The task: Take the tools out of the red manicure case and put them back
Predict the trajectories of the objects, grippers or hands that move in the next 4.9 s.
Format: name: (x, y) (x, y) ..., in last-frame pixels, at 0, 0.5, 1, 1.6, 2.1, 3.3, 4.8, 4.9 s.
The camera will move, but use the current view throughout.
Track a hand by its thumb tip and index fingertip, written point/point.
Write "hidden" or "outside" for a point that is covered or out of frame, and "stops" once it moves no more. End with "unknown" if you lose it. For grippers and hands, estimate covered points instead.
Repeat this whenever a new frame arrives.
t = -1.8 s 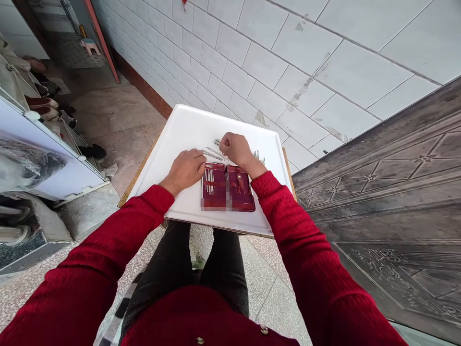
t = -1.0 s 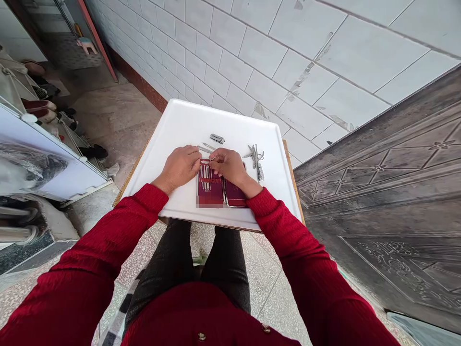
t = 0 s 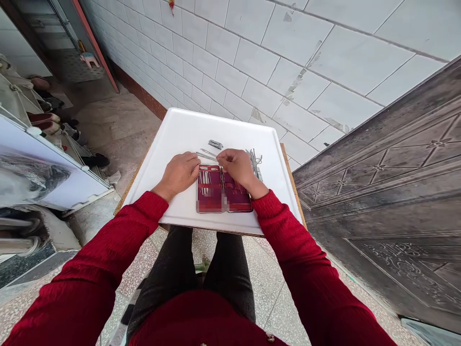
slim metal manicure tool: (208, 152) (208, 152) (205, 151) (209, 149) (213, 171) (211, 179) stops
slim metal manicure tool: (206, 157) (206, 157) (206, 157) (206, 157) (206, 157) (206, 157) (215, 169) (215, 171)
right hand: (219, 160)/(217, 164) (216, 159)/(213, 163) (210, 156)/(208, 156) (212, 155)/(208, 151) (209, 170)/(210, 160) (215, 159)/(212, 162) (214, 168)/(213, 160) (214, 167)/(213, 160)

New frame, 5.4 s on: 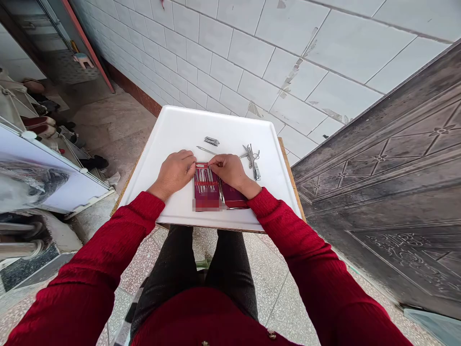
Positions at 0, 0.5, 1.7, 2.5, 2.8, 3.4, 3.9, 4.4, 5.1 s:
flat pointed metal tool: (205, 150) (205, 150) (210, 157) (212, 163) (213, 167) (214, 173) (213, 173) (212, 174) (214, 177)
right hand: (212, 166)/(207, 168) (215, 155)/(211, 156) (209, 157)/(207, 144) (213, 167)/(208, 153) (216, 162)/(210, 155) (218, 161)/(210, 162) (218, 161)/(209, 163) (217, 163)/(209, 164) (216, 167)/(211, 173)

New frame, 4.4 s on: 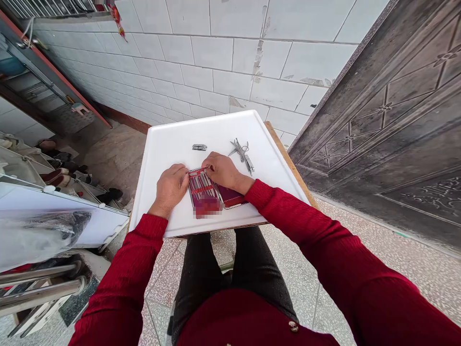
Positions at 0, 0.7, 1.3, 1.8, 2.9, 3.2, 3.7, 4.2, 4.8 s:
silver nail clipper: (199, 149) (199, 149) (199, 149) (199, 149) (196, 150) (196, 151) (197, 160) (212, 200) (210, 209)
right hand: (209, 169)/(202, 171) (208, 173)/(206, 179) (209, 175)/(208, 181) (209, 156)/(206, 160) (203, 151)/(202, 150) (203, 154)/(200, 152) (203, 163)/(201, 159) (223, 201)/(218, 201) (218, 209)/(216, 211)

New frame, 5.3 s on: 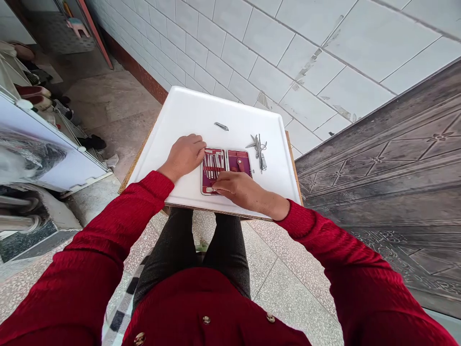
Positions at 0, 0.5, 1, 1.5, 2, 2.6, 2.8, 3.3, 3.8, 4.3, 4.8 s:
silver nail clipper: (221, 126) (221, 126) (219, 125) (218, 126) (220, 172) (217, 182) (216, 183) (213, 184) (212, 186) (212, 184) (205, 184)
right hand: (216, 189)/(213, 195) (217, 170)/(214, 173) (227, 126)/(223, 129) (223, 130)/(223, 127) (229, 174)/(226, 175) (226, 182)/(224, 187) (226, 183)/(224, 186) (222, 184)/(220, 186) (220, 184)/(218, 186) (221, 183)/(220, 188) (207, 185)/(201, 184)

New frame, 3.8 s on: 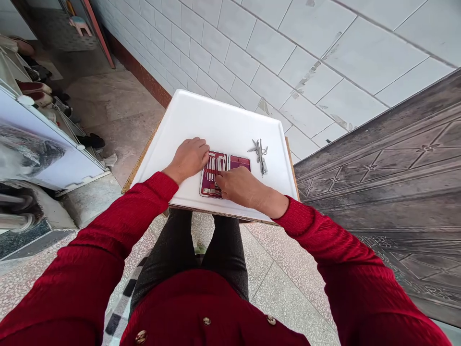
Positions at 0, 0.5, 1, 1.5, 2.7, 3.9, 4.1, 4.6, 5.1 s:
silver nail clipper: (215, 187) (214, 186) (208, 186) (204, 184) (213, 188) stops
left hand: (205, 153)/(206, 155) (206, 154)/(206, 156) (205, 152)/(206, 155) (205, 148)/(207, 150) (203, 148)/(204, 150) (215, 142)/(213, 148) stops
right hand: (222, 186)/(220, 188) (223, 186)/(223, 190) (210, 186)/(204, 186) (203, 187)/(206, 189) (261, 154)/(259, 154) (264, 161)/(260, 159) (265, 162)/(260, 161) (267, 162)/(261, 165) (264, 161)/(260, 165)

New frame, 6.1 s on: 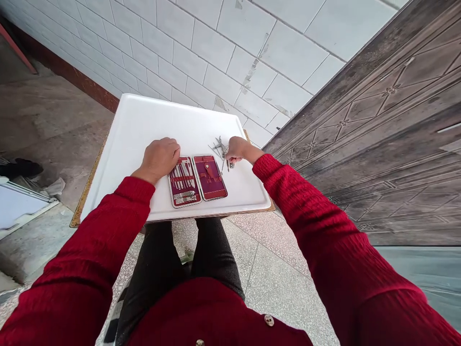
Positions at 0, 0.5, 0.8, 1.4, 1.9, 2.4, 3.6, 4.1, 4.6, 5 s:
slim steel tweezers: (228, 164) (228, 164) (227, 162) (219, 164) (216, 168) (214, 168) (214, 176) hidden hidden hidden
left hand: (177, 150)/(177, 156) (178, 150)/(178, 156) (177, 150)/(178, 157) (177, 150)/(177, 156) (178, 151)/(179, 156) (184, 153)/(182, 157) stops
right hand: (231, 162)/(228, 162) (226, 162)/(224, 158) (227, 164)/(226, 159) (216, 163)/(220, 163) (213, 163)/(210, 154) (209, 160)/(212, 156) (215, 166)/(212, 169) (234, 149)/(230, 152) (229, 157)/(228, 161) (227, 160)/(229, 162)

